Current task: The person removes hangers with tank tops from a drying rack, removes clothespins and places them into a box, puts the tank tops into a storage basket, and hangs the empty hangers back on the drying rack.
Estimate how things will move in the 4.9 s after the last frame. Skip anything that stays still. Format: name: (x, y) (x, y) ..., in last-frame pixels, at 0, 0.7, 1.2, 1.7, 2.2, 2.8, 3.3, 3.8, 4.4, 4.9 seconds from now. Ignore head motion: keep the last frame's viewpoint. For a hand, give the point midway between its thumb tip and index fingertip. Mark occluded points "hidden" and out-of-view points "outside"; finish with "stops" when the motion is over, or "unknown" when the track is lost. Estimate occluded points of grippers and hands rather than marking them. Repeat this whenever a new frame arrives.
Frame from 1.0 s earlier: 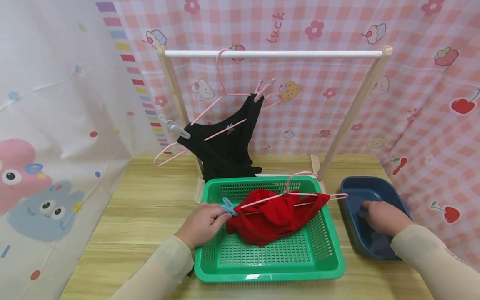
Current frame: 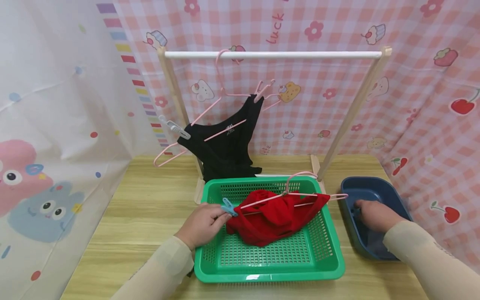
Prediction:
blue clothespin: (356, 213) (360, 227) stops
right hand: (350, 211) (352, 199) (345, 185) (328, 182) (313, 185) (300, 189) (290, 188) (283, 189) (283, 191) (287, 195)

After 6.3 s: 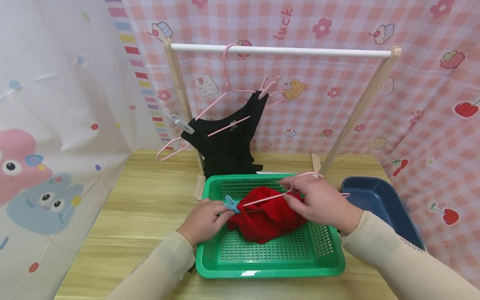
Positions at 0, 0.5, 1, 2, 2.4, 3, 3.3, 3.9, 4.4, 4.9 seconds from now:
red tank top: (269, 214) (269, 214) (269, 214) (303, 204) (290, 205) (290, 205) (291, 206) (261, 215) (272, 215) (272, 215)
blue clothespin: (232, 204) (232, 204) (232, 204) (232, 204) hidden hidden hidden (273, 219) (331, 218) (363, 203)
right hand: (286, 197) (284, 193) (285, 194) (239, 207) (224, 209) (229, 214) (231, 215) (269, 218) (322, 215) (352, 199)

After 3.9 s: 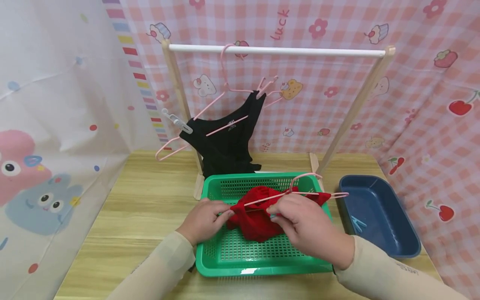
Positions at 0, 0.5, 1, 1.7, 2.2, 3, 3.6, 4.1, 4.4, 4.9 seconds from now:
red tank top: (259, 213) (271, 213) stops
blue clothespin: (271, 217) (329, 216) (360, 201) (363, 211) (359, 218) (363, 220) (362, 222) stops
right hand: (267, 216) (319, 212) (349, 197) (354, 205) (351, 214) (357, 215) stops

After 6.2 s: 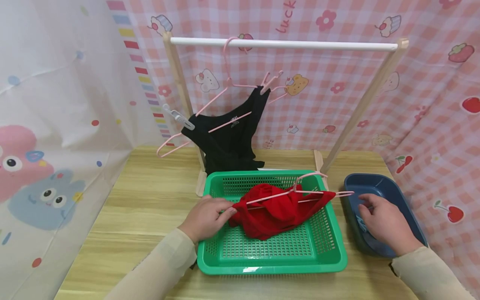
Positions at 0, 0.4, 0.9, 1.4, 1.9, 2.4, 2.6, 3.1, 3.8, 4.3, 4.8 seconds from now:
pink plastic hanger: (294, 190) (294, 190) (294, 190) (294, 190) (294, 190) (293, 190) (293, 190) (293, 190) (293, 190) (289, 189) (282, 189)
left hand: (236, 208) (237, 208) (237, 208) (236, 208) (236, 208) (236, 208) (236, 209) (236, 209) (234, 207) (229, 207) (222, 204)
right hand: (351, 200) (350, 199) (347, 199) (345, 199) (344, 199) (341, 198) (339, 197) (332, 194) (313, 194) stops

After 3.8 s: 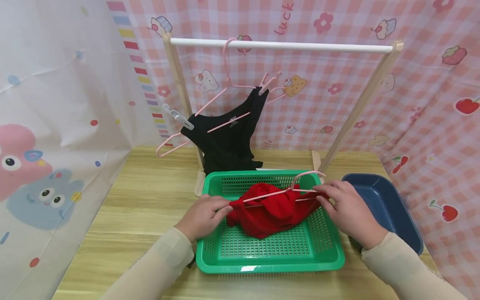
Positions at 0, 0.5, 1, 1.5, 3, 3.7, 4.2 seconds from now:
red tank top: (271, 211) (271, 211) (270, 211) (268, 211) (265, 212) (265, 212) (263, 217)
pink plastic hanger: (291, 189) (287, 188) (280, 188) (277, 189) (262, 185) stops
left hand: (233, 207) (227, 206) (221, 204) (217, 203) (201, 201) stops
right hand: (311, 194) (310, 192) (312, 193) (313, 193) (320, 192) (320, 194) (317, 196)

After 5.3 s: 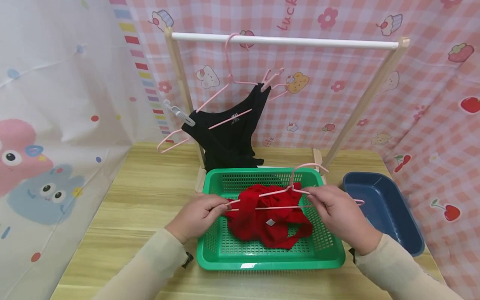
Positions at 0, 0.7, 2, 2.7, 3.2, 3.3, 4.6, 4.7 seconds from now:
pink plastic hanger: (290, 190) (297, 196) (290, 201) (299, 196) (301, 193) (302, 193) (313, 181) (315, 180)
left hand: (229, 205) (240, 206) (245, 207) (237, 208) (240, 210) (240, 210) (235, 217) (234, 217)
right hand: (300, 194) (290, 195) (284, 202) (291, 197) (294, 193) (295, 193) (306, 182) (307, 181)

